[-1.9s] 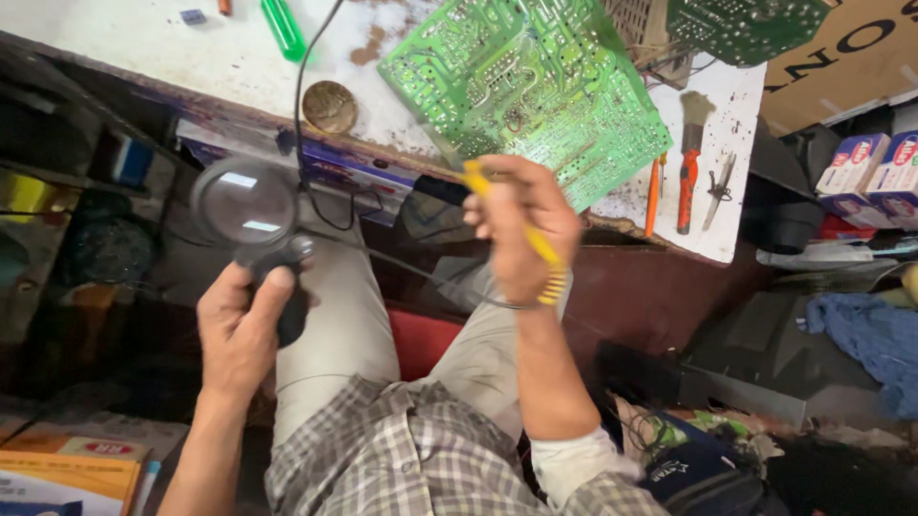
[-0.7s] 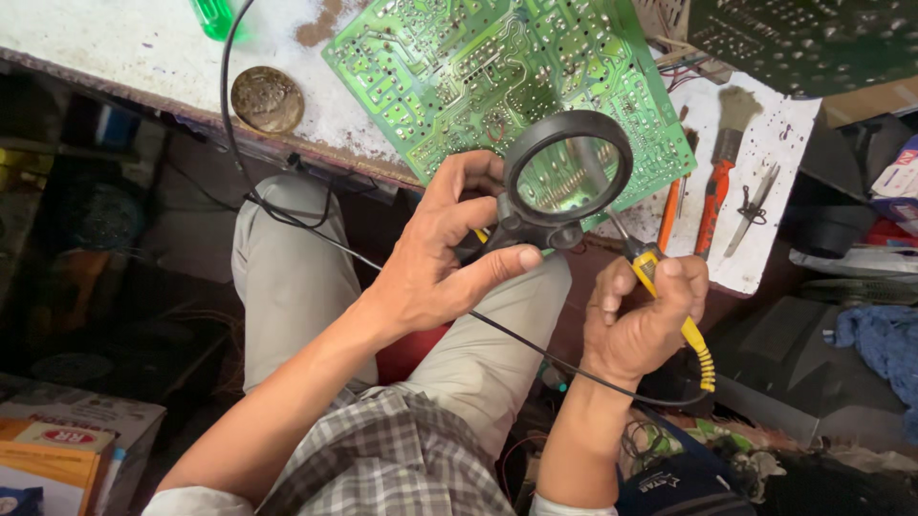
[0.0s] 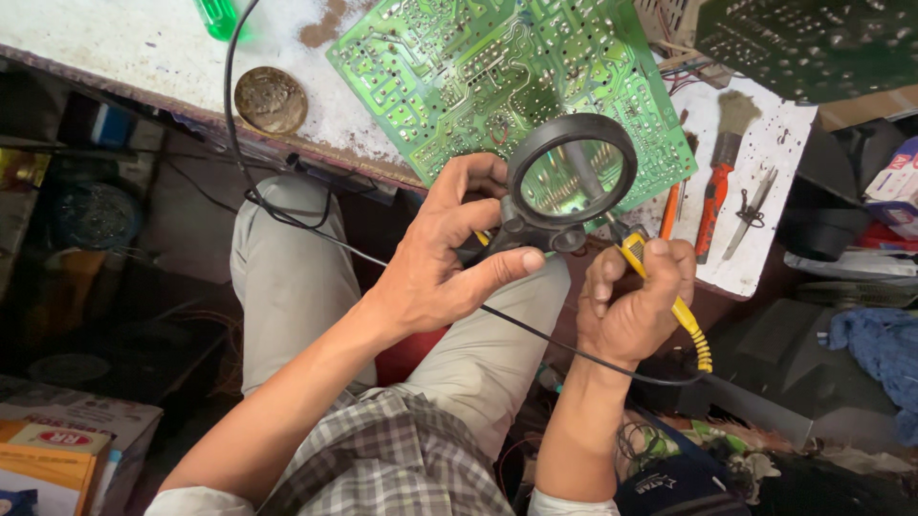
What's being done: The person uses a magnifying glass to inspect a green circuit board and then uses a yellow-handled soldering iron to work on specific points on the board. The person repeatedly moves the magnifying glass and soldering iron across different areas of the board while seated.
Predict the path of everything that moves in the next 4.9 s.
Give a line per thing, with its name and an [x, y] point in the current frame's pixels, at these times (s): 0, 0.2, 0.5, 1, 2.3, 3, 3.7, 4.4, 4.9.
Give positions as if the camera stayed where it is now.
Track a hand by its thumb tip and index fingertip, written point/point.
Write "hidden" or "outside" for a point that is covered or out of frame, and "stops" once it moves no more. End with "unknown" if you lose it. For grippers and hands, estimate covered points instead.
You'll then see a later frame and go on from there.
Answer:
black magnifying glass: [552, 206] [552, 206] [553, 205] [550, 203] [551, 203] [549, 191] [542, 180] stops
yellow-handled soldering iron: [637, 251] [635, 250] [633, 252] [610, 265] [636, 257] [657, 269] [657, 272] stops
left hand: [537, 270]/[531, 220] [537, 269]/[533, 219] [539, 270]/[533, 222] [535, 267]/[528, 221] [534, 267]/[530, 222] [536, 256]/[534, 215] [532, 245]/[530, 203] [536, 243]/[537, 204] [536, 244]/[538, 202]
right hand: [663, 243]/[654, 259] [661, 244]/[650, 255] [662, 246]/[648, 262] [631, 264]/[630, 279] [668, 252]/[659, 272] [689, 266]/[673, 271] [689, 274]/[675, 282] stops

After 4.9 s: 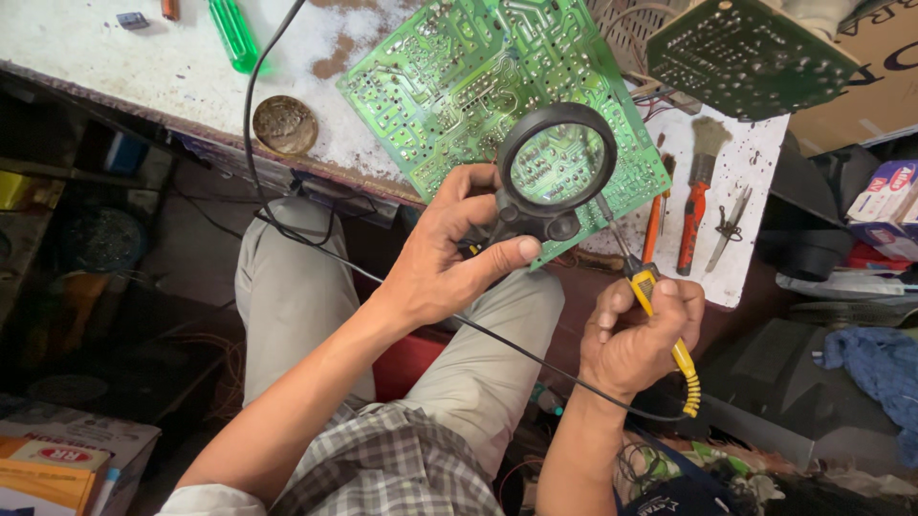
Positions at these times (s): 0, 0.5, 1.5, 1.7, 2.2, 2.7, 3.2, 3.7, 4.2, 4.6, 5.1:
black magnifying glass: [541, 195] [526, 187] [523, 187] [521, 184] [521, 184] [518, 181] [517, 181] [515, 181] stops
yellow-handled soldering iron: [645, 285] [650, 286] [649, 282] [649, 282] [647, 283] [647, 283] [646, 283] [626, 262] [607, 198] [601, 186] [599, 188]
left hand: [532, 254]/[533, 216] [521, 246]/[520, 214] [520, 245]/[523, 213] [518, 244]/[520, 214] [518, 244]/[519, 212] [516, 241]/[518, 209] [515, 241]/[517, 207] [512, 239]/[515, 204] [507, 238]/[508, 210] stops
right hand: [674, 283]/[660, 292] [679, 284]/[665, 293] [680, 280]/[665, 286] [681, 281]/[666, 286] [680, 282]/[663, 286] [677, 284]/[666, 285] [675, 283]/[664, 284] [656, 255]/[639, 270] [632, 182]/[620, 203] [629, 170]/[615, 192] [623, 172]/[614, 191]

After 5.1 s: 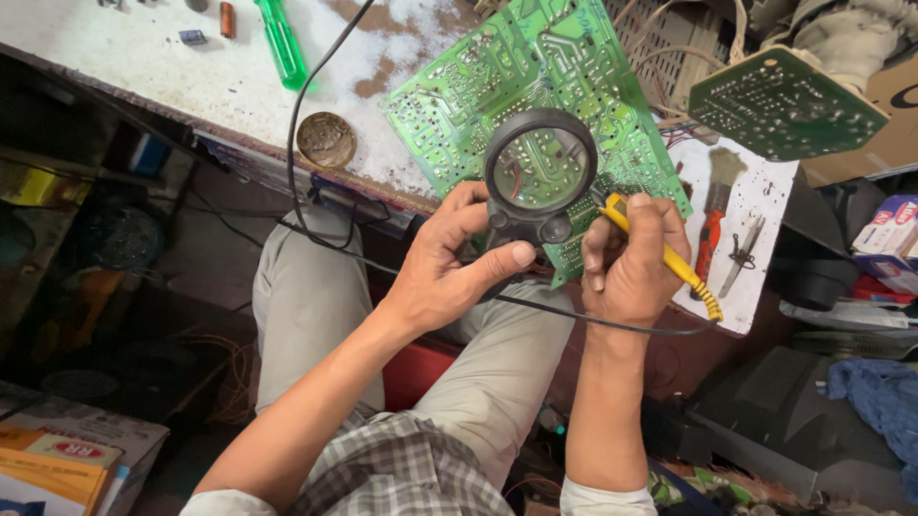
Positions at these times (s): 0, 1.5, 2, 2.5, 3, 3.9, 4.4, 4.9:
black magnifying glass: [532, 202] [529, 199] [478, 219] [190, 344] [115, 372] [194, 238] [216, 180] [273, 148]
yellow-handled soldering iron: [618, 211] [686, 269] [607, 336] outside outside [3, 67] outside outside
small thin screwdriver with amber handle: [687, 192] [687, 192] hidden hidden hidden hidden hidden [419, 270]
left hand: [526, 258]/[529, 227] [523, 256]/[525, 230] [479, 268]/[481, 238] [213, 352]/[229, 346] [146, 384]/[158, 368] [278, 272]/[251, 252] [327, 226]/[264, 194] [344, 211]/[279, 169]
right hand: [642, 197]/[633, 215] [723, 271]/[706, 270] [641, 322]/[659, 284] [81, 39]/outside [148, 64]/outside [744, 279]/[744, 276] [741, 249]/[746, 243] [408, 273]/[409, 252]

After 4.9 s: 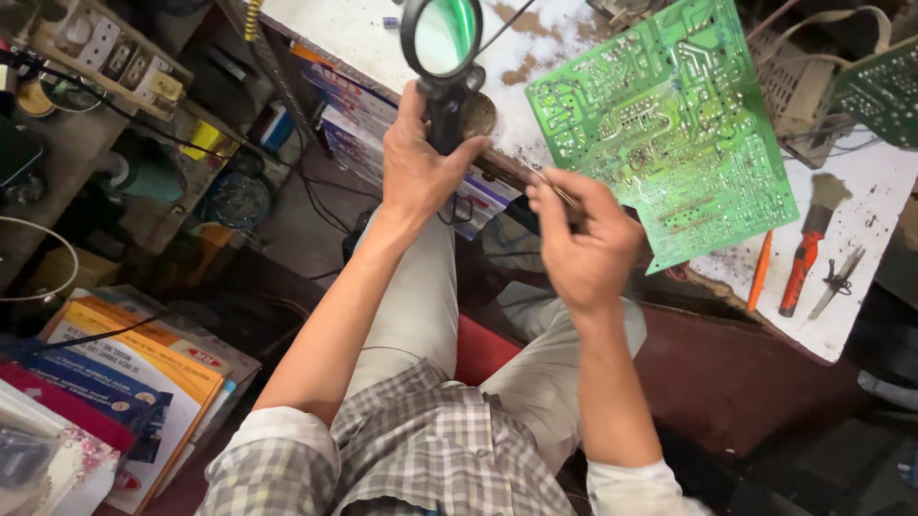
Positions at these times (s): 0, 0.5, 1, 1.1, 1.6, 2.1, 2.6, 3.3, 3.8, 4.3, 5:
black magnifying glass: [445, 72] [456, 65] [444, 66] [442, 64] [443, 66] [442, 66] [439, 67] [433, 58] [435, 83] [615, 161] [621, 177]
small thin screwdriver with amber handle: [554, 186] [505, 132] [520, 132] [511, 127] [513, 138] [512, 136] [519, 129] [517, 130] [641, 175] [699, 187] [652, 157]
left hand: [486, 137]/[444, 91] [478, 131]/[439, 90] [474, 131]/[435, 91] [475, 131]/[437, 89] [475, 130]/[436, 87] [476, 129]/[438, 87] [475, 131]/[437, 89] [469, 123]/[433, 82] [469, 139]/[460, 120] [601, 210]/[591, 188] [605, 225]/[591, 209]
right hand: [544, 188]/[550, 169] [501, 133]/[505, 115] [516, 136]/[519, 119] [507, 131]/[509, 115] [504, 130]/[507, 114] [502, 122]/[506, 124] [521, 126]/[516, 124] [511, 130]/[518, 117] [654, 189]/[642, 177] [705, 201]/[710, 181] [650, 164]/[663, 155]

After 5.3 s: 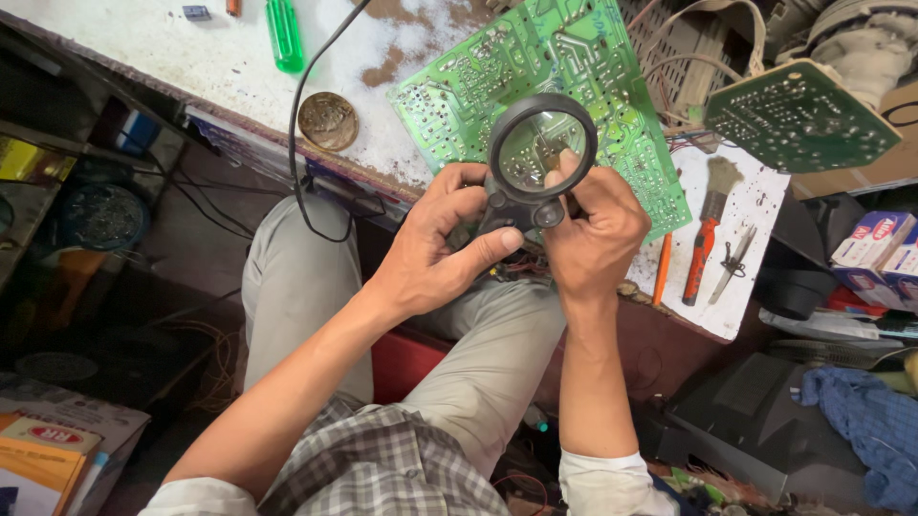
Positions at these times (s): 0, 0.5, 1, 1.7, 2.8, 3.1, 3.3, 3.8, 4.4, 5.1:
small thin screwdriver with amber handle: [559, 158] [557, 159] [573, 162] [551, 160] [546, 160] [559, 171] [555, 169] [540, 165] [549, 167] [540, 165]
right hand: [549, 176]/[561, 155] [550, 175]/[561, 153] [563, 171]/[573, 156] [555, 167]/[568, 151] [542, 193]/[546, 185] [560, 184]/[573, 175] [553, 187]/[562, 169] [532, 186]/[536, 183] [544, 191]/[549, 183] [537, 186]/[548, 168]

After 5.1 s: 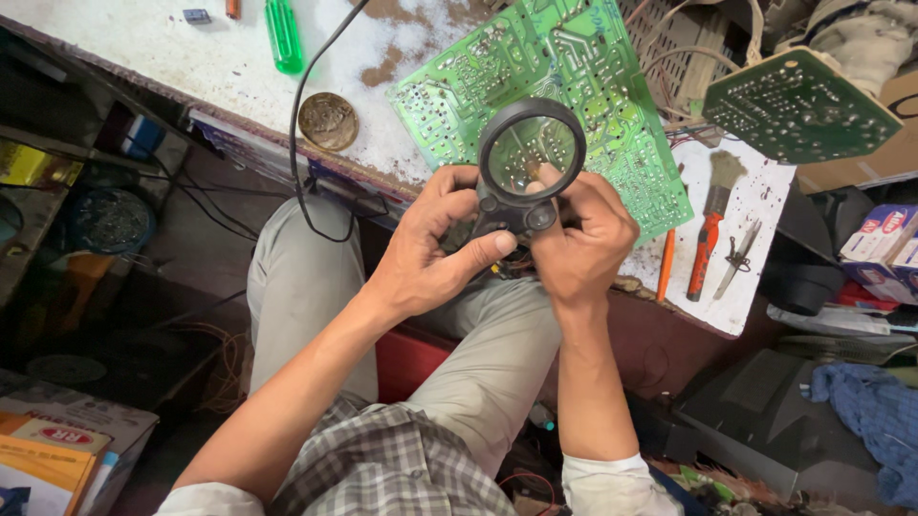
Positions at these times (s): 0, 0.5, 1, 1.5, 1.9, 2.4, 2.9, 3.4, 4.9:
black magnifying glass: [519, 189] [521, 187] [522, 186] [486, 201] [271, 242] [90, 331] [33, 252] [445, 140] [482, 172]
yellow-handled soldering iron: hidden hidden hidden outside outside outside outside [690, 276] [543, 191]
small thin screwdriver with amber handle: [536, 166] [540, 167] [524, 168] [772, 245] [685, 225] stops
left hand: [509, 247]/[507, 212] [511, 245]/[506, 209] [511, 245]/[508, 211] [474, 258]/[477, 220] [286, 280]/[296, 262] [119, 357]/[130, 331] [73, 282]/[96, 278] [436, 200]/[435, 175] [466, 229]/[470, 195]
right hand: [535, 187]/[546, 169] [535, 186]/[548, 170] [523, 181]/[528, 179] [762, 253]/[779, 247] [769, 254]/[776, 258] [126, 69]/[62, 8] outside [732, 297]/[705, 253] [599, 203]/[588, 207]

